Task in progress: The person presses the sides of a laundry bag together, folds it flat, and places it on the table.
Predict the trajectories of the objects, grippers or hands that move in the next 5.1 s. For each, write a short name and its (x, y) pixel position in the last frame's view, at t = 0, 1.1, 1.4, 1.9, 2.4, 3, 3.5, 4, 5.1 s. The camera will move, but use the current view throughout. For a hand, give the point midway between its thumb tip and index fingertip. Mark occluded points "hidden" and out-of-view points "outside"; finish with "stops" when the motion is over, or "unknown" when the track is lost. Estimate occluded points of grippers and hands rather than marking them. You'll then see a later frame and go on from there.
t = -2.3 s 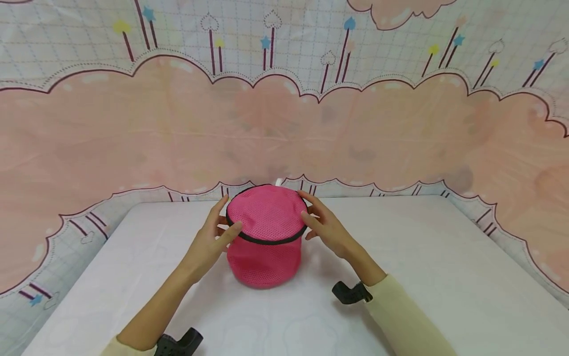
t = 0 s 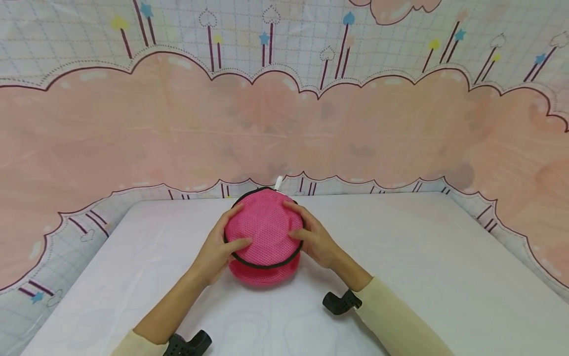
left hand: (242, 221) (245, 228) (245, 229) (245, 231) stops
right hand: (281, 217) (276, 223) (276, 224) stops

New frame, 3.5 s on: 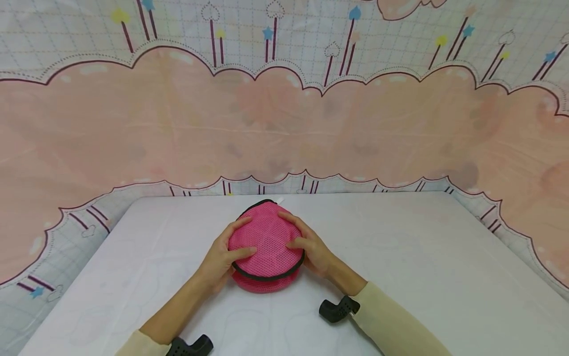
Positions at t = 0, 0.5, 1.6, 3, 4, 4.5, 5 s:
left hand: (248, 232) (244, 235) (244, 232) (247, 257) (248, 245) (248, 249) (254, 248)
right hand: (277, 229) (275, 230) (276, 227) (263, 236) (265, 238) (266, 236) (263, 242)

